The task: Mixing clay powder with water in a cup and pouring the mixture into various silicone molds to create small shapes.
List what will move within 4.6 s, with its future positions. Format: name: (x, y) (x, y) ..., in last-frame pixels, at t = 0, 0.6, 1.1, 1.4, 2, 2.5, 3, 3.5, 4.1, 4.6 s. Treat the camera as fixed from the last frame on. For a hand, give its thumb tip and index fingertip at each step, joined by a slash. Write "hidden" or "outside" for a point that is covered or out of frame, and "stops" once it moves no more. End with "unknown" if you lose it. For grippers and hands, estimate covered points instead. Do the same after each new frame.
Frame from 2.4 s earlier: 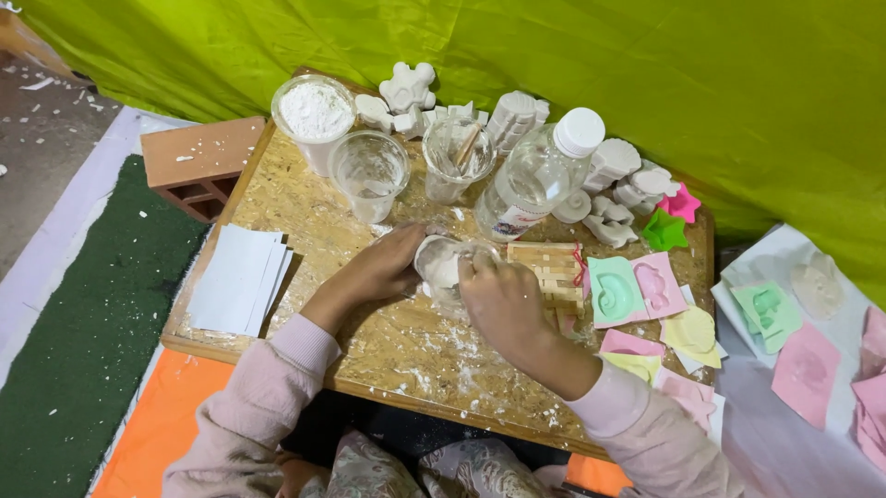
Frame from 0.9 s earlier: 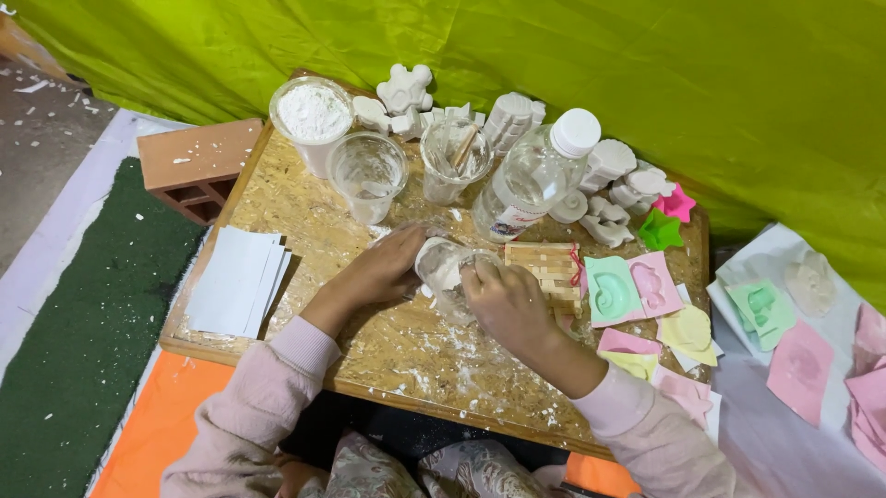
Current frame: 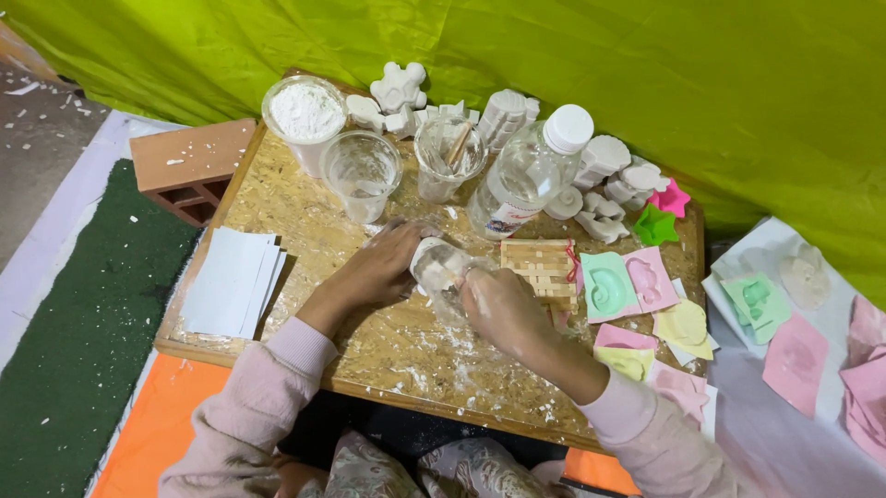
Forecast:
right hand: (461, 292)/(472, 308) (451, 290)/(458, 306) (471, 294)/(470, 296) (472, 274)/(470, 269) (472, 289)/(465, 299) (476, 288)/(477, 289) (475, 290)/(463, 301) (477, 292)/(477, 295) (470, 281)/(469, 289) (472, 283)/(466, 284)

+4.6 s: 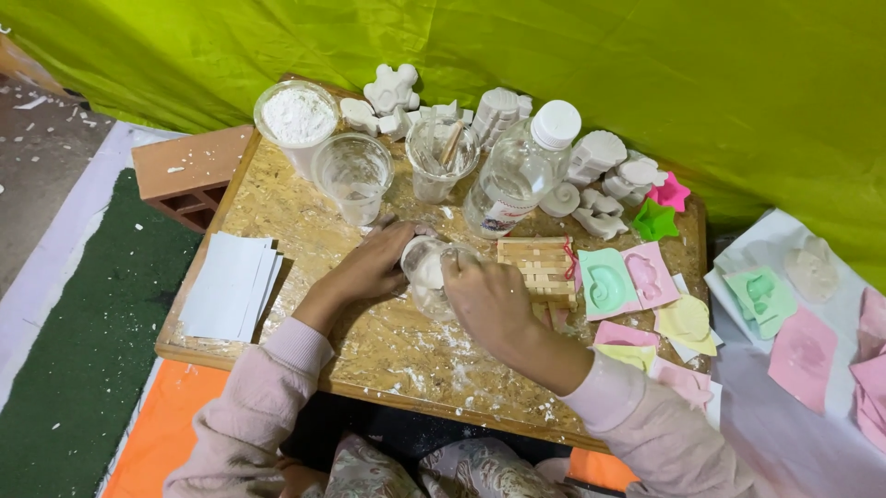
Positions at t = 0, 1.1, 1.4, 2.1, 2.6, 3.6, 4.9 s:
right hand: (467, 281)/(461, 283) (449, 278)/(447, 285) (465, 283)/(460, 287) (461, 283)/(459, 292) (468, 283)/(465, 291) (467, 286)/(461, 291) (464, 271)/(463, 282)

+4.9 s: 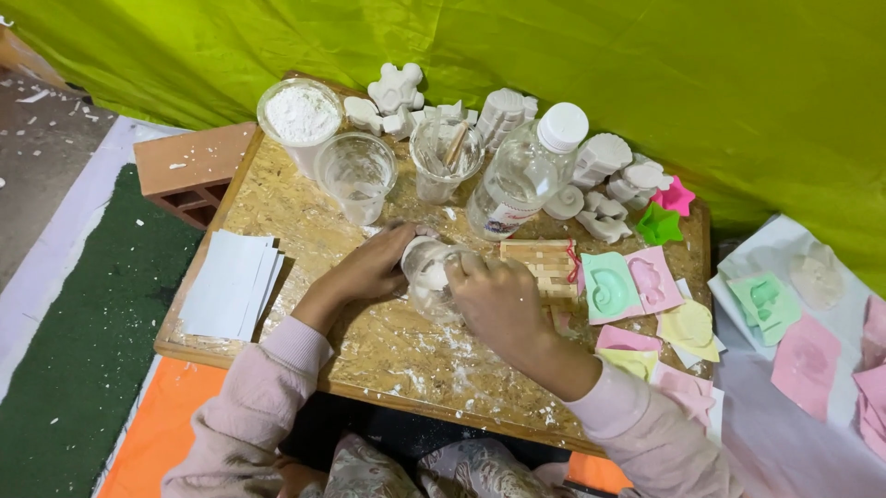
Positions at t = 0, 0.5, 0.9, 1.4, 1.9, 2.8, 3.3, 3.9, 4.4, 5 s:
right hand: (467, 272)/(466, 284) (454, 270)/(453, 280) (467, 278)/(465, 287) (460, 286)/(462, 290) (468, 278)/(467, 284) (469, 289)/(471, 297) (464, 290)/(471, 301) (466, 277)/(464, 284) (462, 273)/(460, 286) (450, 270)/(453, 281)

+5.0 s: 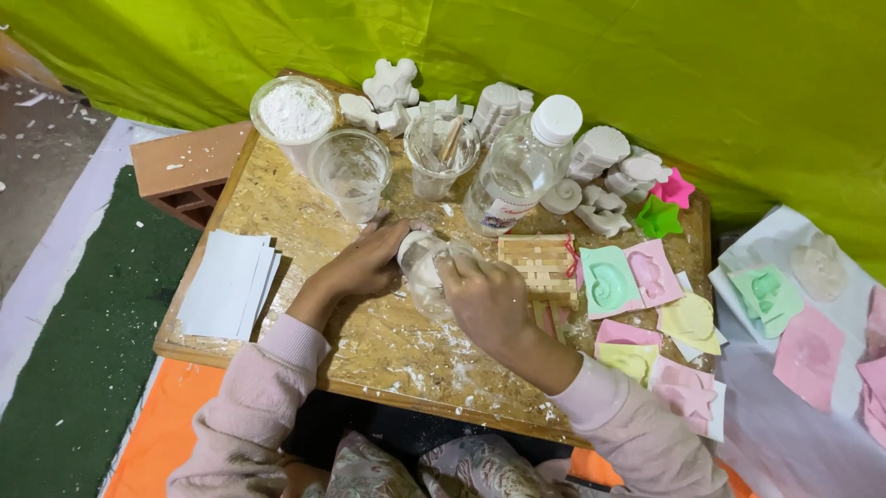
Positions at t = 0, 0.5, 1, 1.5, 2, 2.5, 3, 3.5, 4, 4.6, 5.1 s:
right hand: (447, 266)/(450, 277) (449, 266)/(452, 277) (452, 280)/(446, 290) (449, 286)/(445, 294) (456, 275)/(456, 283) (460, 271)/(454, 268) (445, 270)/(444, 278) (468, 264)/(467, 278) (459, 268)/(457, 277) (460, 286)/(455, 288) (443, 290)/(448, 303)

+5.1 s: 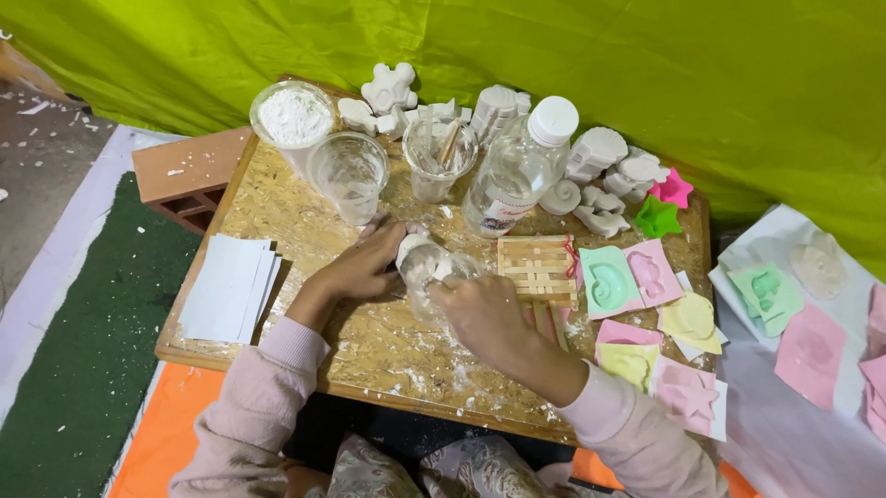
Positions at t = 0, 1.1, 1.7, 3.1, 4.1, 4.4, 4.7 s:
clear plastic spoon: (439, 273) (435, 273) (436, 274) (475, 303) (479, 272) (494, 209) hidden
left hand: (411, 284)/(421, 244) (410, 281)/(414, 248) (407, 279)/(412, 246) (411, 280)/(411, 247) (418, 295)/(415, 250) (417, 297)/(419, 248) (413, 303)/(412, 249)
right hand: (444, 293)/(448, 305) (462, 274)/(467, 292) (461, 275)/(456, 277) (502, 323)/(508, 339) (502, 286)/(512, 298) (525, 222)/(534, 224) (475, 158)/(473, 157)

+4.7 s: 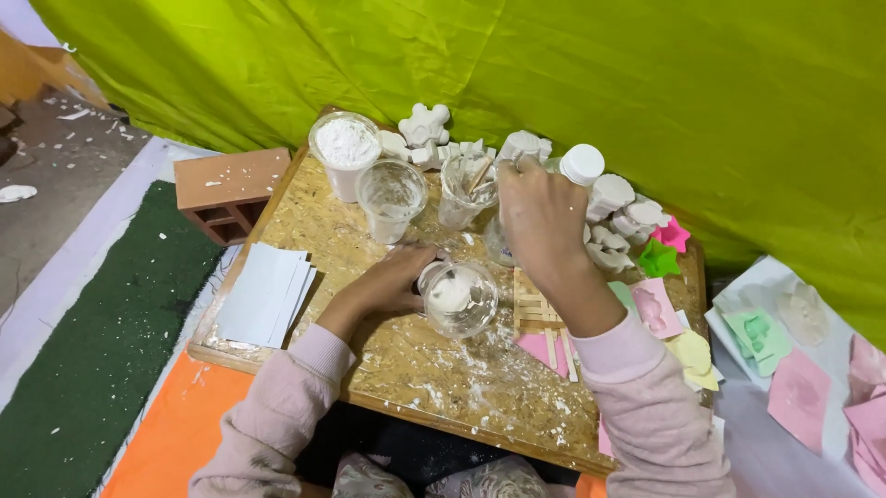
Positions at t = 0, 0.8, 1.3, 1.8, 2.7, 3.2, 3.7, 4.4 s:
clear plastic spoon: hidden hidden (485, 155) (523, 171) (620, 209) (789, 377) (788, 366) hidden
pink silicone mold with rounded cavity: (656, 307) (656, 307) (656, 307) (656, 307) (656, 307) (656, 307) (674, 295) (486, 328)
left hand: (437, 320)/(439, 270) (435, 318)/(438, 272) (436, 318)/(438, 272) (435, 316)/(438, 270) (449, 316)/(460, 240) (454, 317)/(452, 273) (447, 317)/(447, 263) (424, 284)/(448, 259)
right hand: (513, 189)/(510, 189) (449, 162)/(454, 160) (492, 113)/(490, 118) (485, 152)/(472, 128) (699, 194)/(721, 209) (695, 299)/(692, 300) (701, 295)/(696, 296) (510, 311)/(504, 308)

